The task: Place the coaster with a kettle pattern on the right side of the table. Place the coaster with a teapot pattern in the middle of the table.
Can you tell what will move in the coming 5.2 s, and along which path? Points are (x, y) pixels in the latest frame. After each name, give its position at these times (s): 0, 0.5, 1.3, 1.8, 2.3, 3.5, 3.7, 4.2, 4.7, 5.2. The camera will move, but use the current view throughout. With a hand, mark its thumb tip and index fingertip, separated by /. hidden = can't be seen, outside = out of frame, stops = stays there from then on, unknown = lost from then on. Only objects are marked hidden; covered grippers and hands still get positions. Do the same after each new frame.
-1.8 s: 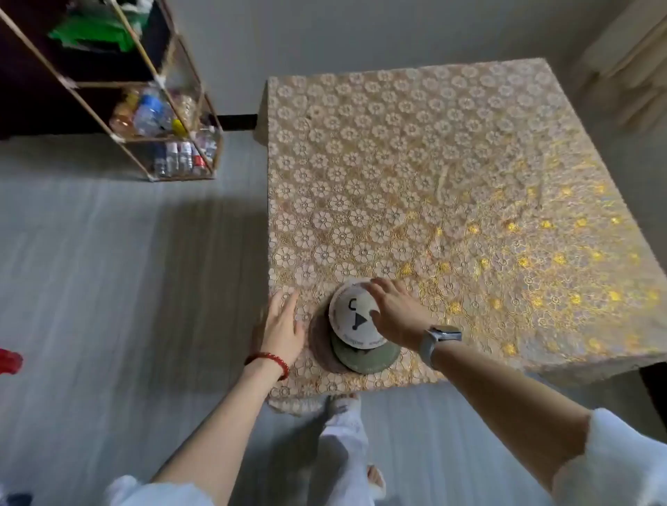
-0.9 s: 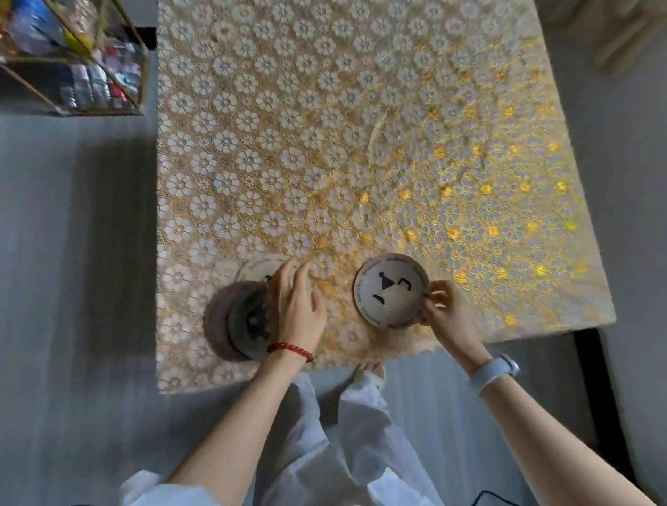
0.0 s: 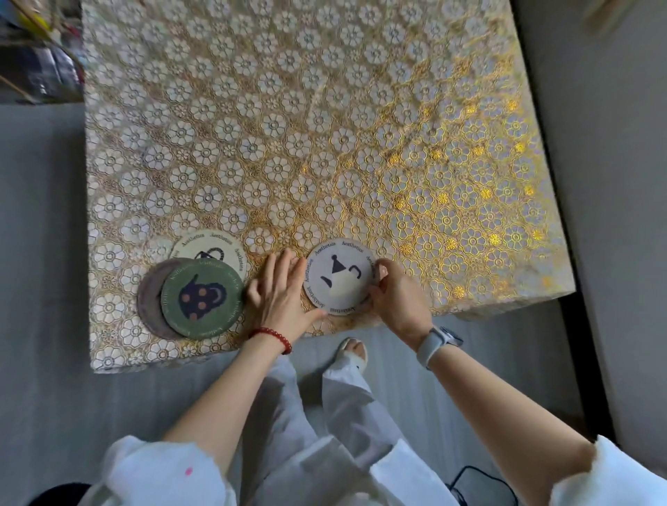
green teapot coaster: (201, 298) (201, 298) (201, 298) (201, 298) (199, 299) (13, 173) (27, 116) (144, 131) (149, 138) (152, 136)
left hand: (326, 309)/(303, 254) (323, 307)/(303, 250) (322, 297)/(306, 242) (322, 295)/(307, 241) (258, 285)/(250, 257) outside outside/(1, 91) (103, 97)/(130, 81) (122, 119)/(172, 97) (119, 123)/(172, 100)
right hand: (375, 283)/(376, 261) (372, 287)/(376, 252) (378, 279)/(378, 251) (378, 281)/(381, 260) (329, 287)/(331, 260) (3, 130)/(6, 106) (37, 112)/(34, 97) (151, 140)/(163, 137) (149, 151)/(156, 152) (151, 153)/(171, 159)

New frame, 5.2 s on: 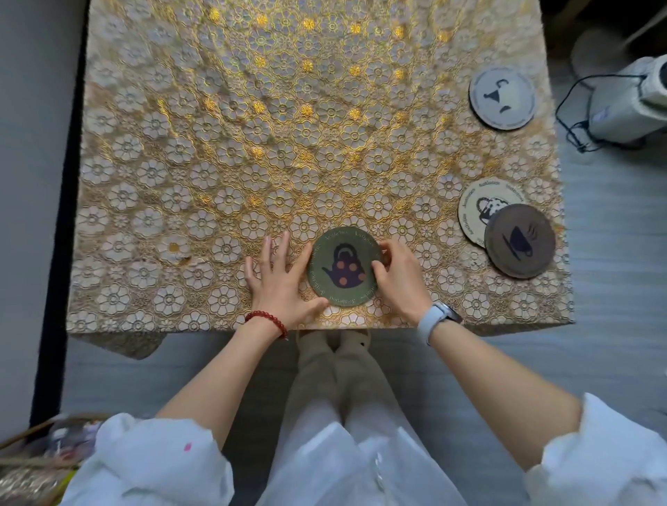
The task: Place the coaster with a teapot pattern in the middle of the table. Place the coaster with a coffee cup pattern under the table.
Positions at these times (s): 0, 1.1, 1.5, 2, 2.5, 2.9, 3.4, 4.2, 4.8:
brown coffee cup coaster: (519, 241) (519, 241) (519, 241) (518, 241) (500, 217) (211, 221) outside (77, 76) (132, 67)
left hand: (330, 297)/(310, 240) (326, 297)/(308, 239) (327, 294)/(310, 238) (430, 251)/(426, 195) (393, 206)/(387, 193) (126, 222)/(134, 206) outside (12, 20)/(48, 11) (132, 50)/(175, 41)
right hand: (374, 260)/(377, 245) (372, 274)/(380, 241) (373, 273)/(382, 238) (505, 236)/(536, 196) (494, 190)/(490, 182) (238, 200)/(239, 173) outside (126, 81)/(138, 61) (130, 112)/(174, 119)

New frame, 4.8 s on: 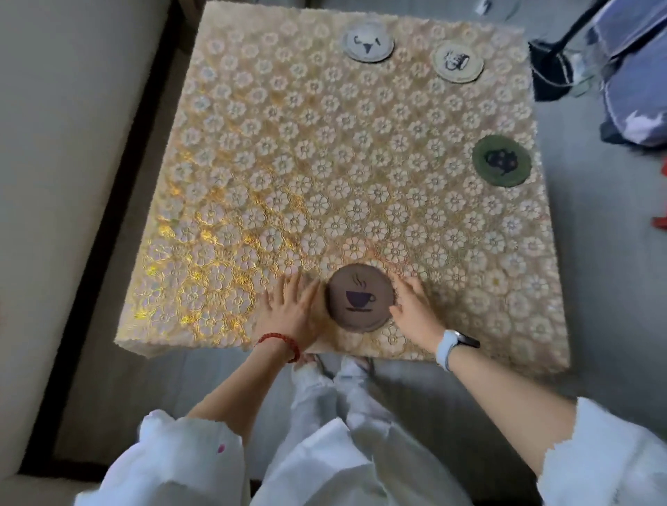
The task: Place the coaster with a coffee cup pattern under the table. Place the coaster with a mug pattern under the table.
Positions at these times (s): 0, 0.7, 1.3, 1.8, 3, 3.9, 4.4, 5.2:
left hand: (317, 316)/(318, 273) (333, 322)/(327, 272) (338, 321)/(330, 273) (325, 322)/(318, 274) (161, 251)/(160, 232) (75, 80)/(90, 76) (246, 23)/(266, 19) (407, 40)/(426, 38)
right hand: (391, 308)/(391, 275) (379, 321)/(389, 275) (385, 318)/(393, 274) (373, 318)/(383, 274) (244, 240)/(248, 238) (149, 122)/(154, 125) (272, 61)/(263, 67) (448, 59)/(463, 74)

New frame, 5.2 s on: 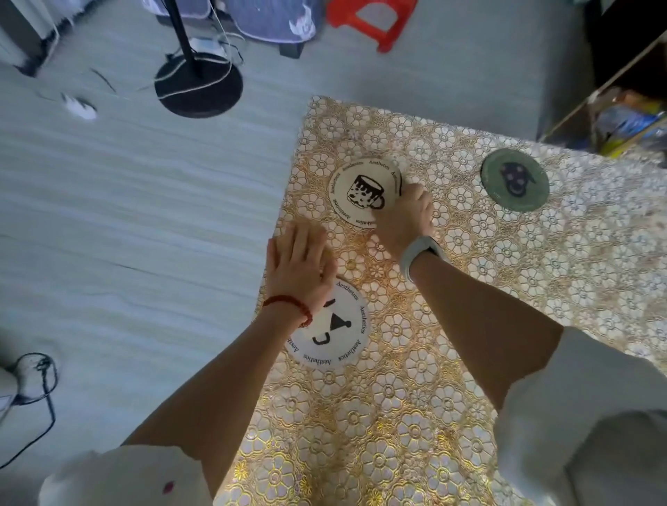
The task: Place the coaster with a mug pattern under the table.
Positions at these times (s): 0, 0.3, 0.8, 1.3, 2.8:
cream mug coaster: (366, 193) (419, 225) outside outside outside
left hand: (330, 255)/(324, 225) (337, 266)/(332, 243) outside outside outside
right hand: (381, 206)/(406, 192) (449, 256)/(458, 242) outside outside outside

